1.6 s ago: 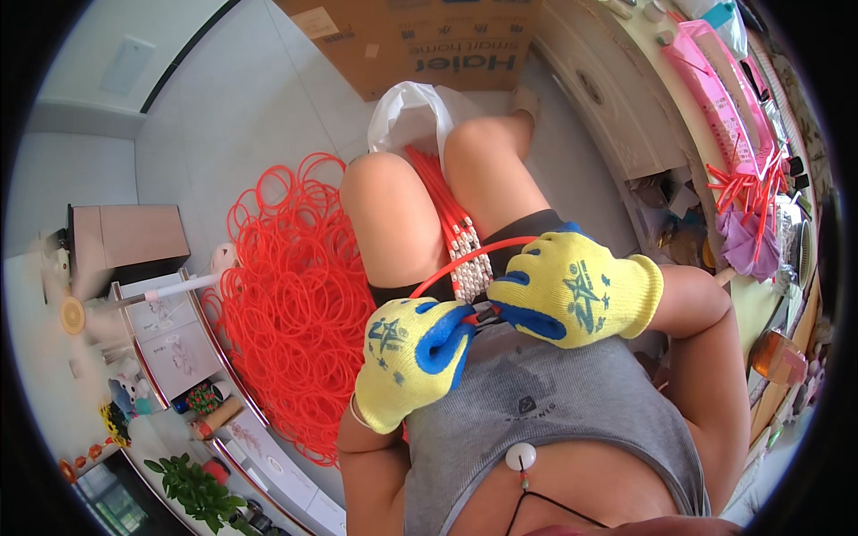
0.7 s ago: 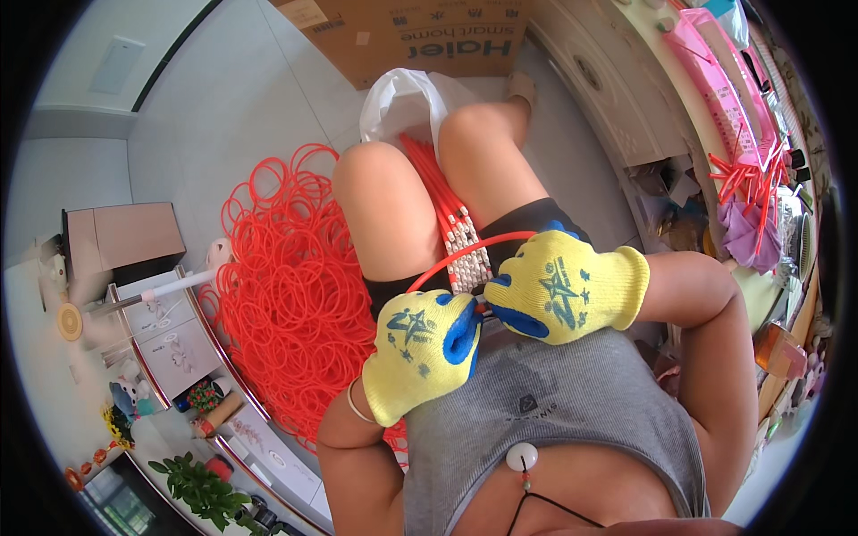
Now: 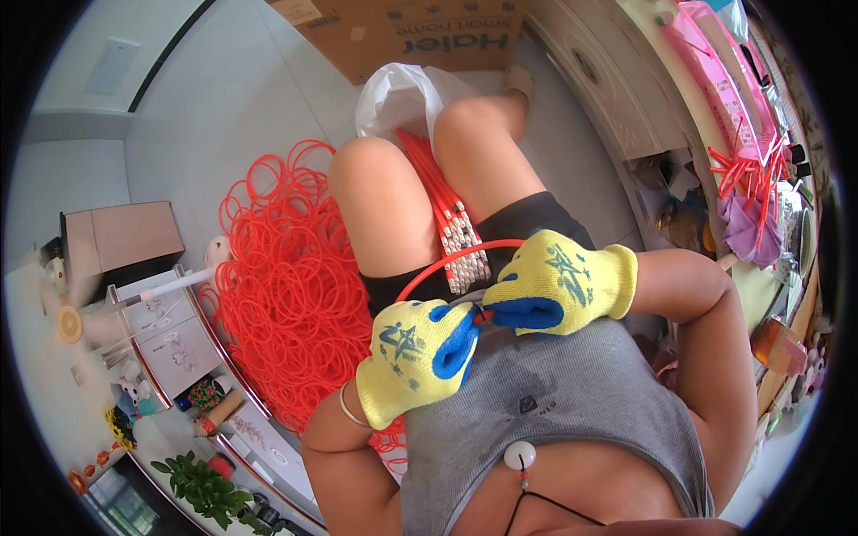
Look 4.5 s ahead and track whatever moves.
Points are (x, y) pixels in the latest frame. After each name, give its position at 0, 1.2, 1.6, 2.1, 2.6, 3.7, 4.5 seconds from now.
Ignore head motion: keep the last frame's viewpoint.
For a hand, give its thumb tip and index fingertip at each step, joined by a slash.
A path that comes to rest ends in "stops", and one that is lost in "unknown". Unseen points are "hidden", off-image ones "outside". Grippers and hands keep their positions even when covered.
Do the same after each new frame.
red plastic tube: hidden (548, 65) (553, 115) (523, 133) (489, 121) (467, 237) (469, 246)
left hand: (466, 333)/(471, 316) (370, 274)/(388, 246) (362, 184)/(408, 159) (323, 191)/(343, 163) (272, 217)/(273, 185) (455, 331)/(457, 307) (460, 324)/(470, 306)
right hand: (515, 326)/(482, 312) (712, 19)/outside (760, 117)/(752, 87) (710, 112)/(702, 84) (652, 91)/(640, 68) (532, 315)/(508, 291) (521, 313)/(493, 300)

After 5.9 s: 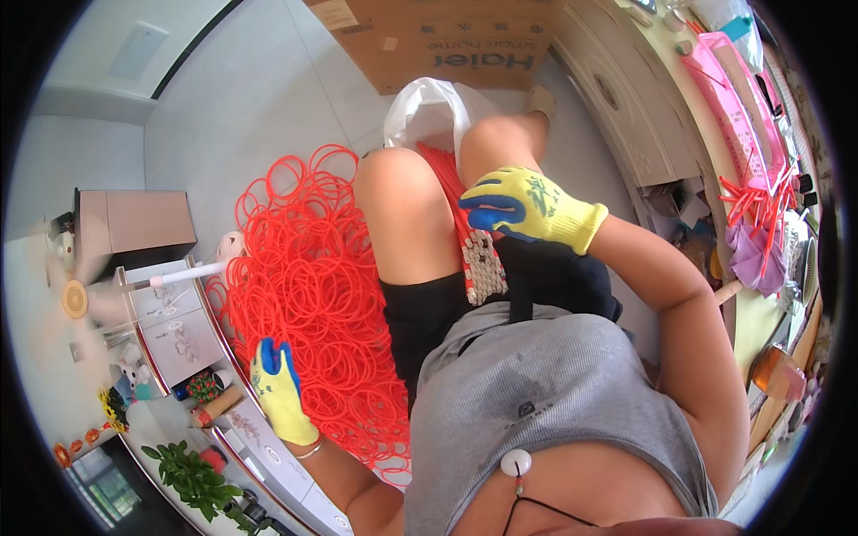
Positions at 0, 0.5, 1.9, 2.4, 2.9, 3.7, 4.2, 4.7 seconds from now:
red plastic tube: hidden hidden (530, 146) (532, 151) (501, 172) (464, 198) (475, 236) (479, 234)
left hand: (282, 347)/(267, 339) (346, 302)/(334, 290) (303, 258)/(284, 206) (297, 267)/(300, 237) (304, 259)/(310, 234) (253, 272)/(252, 253) (237, 298)/(274, 318) (465, 351)/(469, 328)
right hand: (493, 227)/(473, 211) (501, 228)/(484, 215) (714, 129)/(698, 107) (689, 108)/(663, 84) (687, 101)/(680, 96) (681, 99)/(685, 94) (685, 108)/(684, 132) (551, 320)/(525, 299)

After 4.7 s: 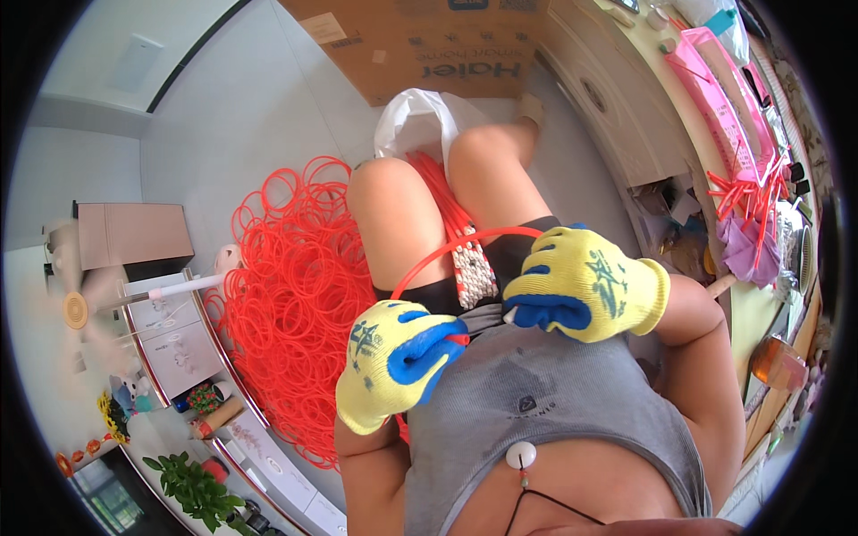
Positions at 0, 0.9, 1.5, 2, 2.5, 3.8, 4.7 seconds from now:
red plastic tube: (463, 240) (469, 243) (471, 266) (267, 330) hidden hidden hidden
red plastic tube: hidden hidden hidden hidden (552, 108) (478, 265) (473, 263)
left hand: (453, 354)/(456, 331) (470, 342)/(472, 326) (475, 351)/(473, 341) (276, 364)/(262, 356) (402, 283)/(410, 260) (471, 349)/(469, 335) (470, 344)/(474, 328)
right hand: (537, 321)/(510, 301) (520, 333)/(488, 309) (520, 349)/(490, 329) (485, 222)/(466, 209) (686, 51)/(666, 5) (531, 337)/(507, 316) (522, 338)/(492, 312)

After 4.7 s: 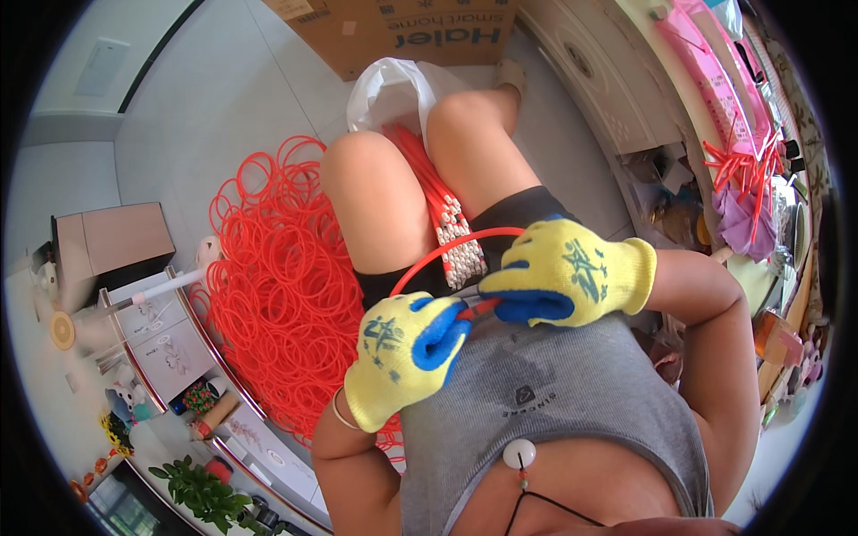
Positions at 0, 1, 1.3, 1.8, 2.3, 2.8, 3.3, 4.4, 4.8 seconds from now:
red plastic tube: (459, 241) (255, 327) hidden hidden hidden hidden hidden hidden hidden
red plastic tube: hidden hidden hidden (617, 132) (556, 144) (508, 170) (456, 248) (460, 234) (468, 250)
left hand: (460, 330)/(464, 313) (263, 368)/(248, 362) (308, 327)/(297, 313) (403, 198)/(444, 186) (339, 192)/(361, 151) (260, 217)/(272, 233) (428, 331)/(426, 318) (459, 325)/(467, 287) (458, 332)/(464, 308)
right hand: (516, 321)/(482, 295) (462, 206)/(435, 196) (459, 196)/(433, 187) unknown

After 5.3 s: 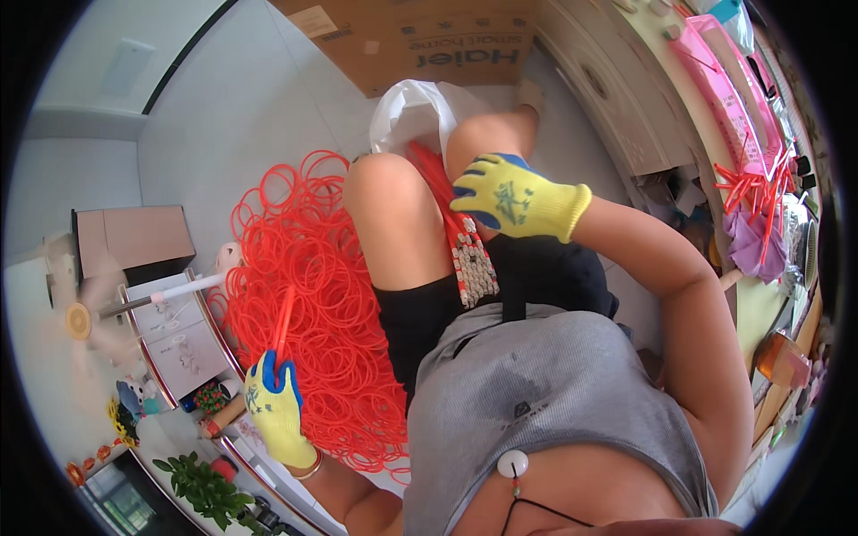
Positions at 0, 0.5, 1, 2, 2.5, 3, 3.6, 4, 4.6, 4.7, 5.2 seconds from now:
red plastic tube: hidden (537, 100) (550, 158) (469, 258) (470, 262) (476, 263) (473, 266) (429, 265) hidden hidden hidden
left hand: (287, 366)/(274, 355) (376, 302)/(382, 282) (342, 221)/(360, 182) (465, 349)/(465, 332) (466, 344)/(467, 327) (469, 345)/(472, 329) (465, 353)/(467, 341) (412, 356)/(404, 335) (312, 338)/(303, 327) (338, 310)/(329, 297) (400, 278)/(400, 257)
right hand: (485, 225)/(455, 206) (626, 71)/(601, 23) (741, 132)/(736, 105) (520, 338)/(498, 311) (529, 332)/(518, 315) (518, 332)/(498, 312) (517, 347)/(485, 325) (499, 309)/(456, 276) (477, 246)/(450, 244) (479, 245)/(452, 241) (475, 239)/(450, 233)

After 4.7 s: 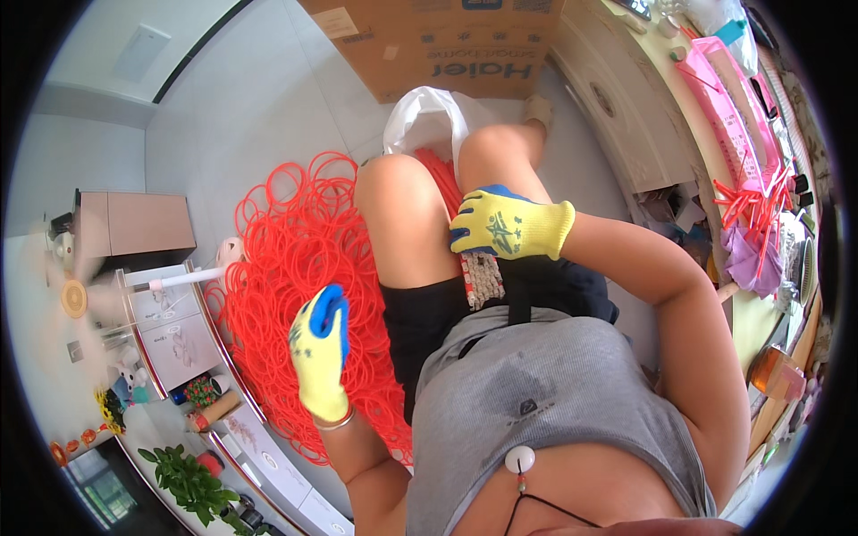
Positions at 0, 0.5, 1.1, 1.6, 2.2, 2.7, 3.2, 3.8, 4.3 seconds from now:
red plastic tube: hidden hidden (597, 119) (554, 170) (516, 169) (514, 271) (522, 294) (481, 258) (485, 252)
left hand: (342, 305)/(335, 292) (409, 275)/(409, 256) (441, 300)/(460, 266) (345, 218)/(362, 186) (280, 250)/(281, 225) (347, 361)/(371, 349) (244, 324)/(273, 356) (457, 370)/(460, 346) (468, 351)/(477, 328)
right hand: (485, 249)/(460, 244) (482, 243)/(458, 236) (735, 106)/(723, 65) (737, 166)/(731, 134) (678, 123)/(675, 108) (698, 218)/(671, 234) (693, 134)/(671, 129) (558, 351)/(534, 321) (522, 347)/(502, 322)

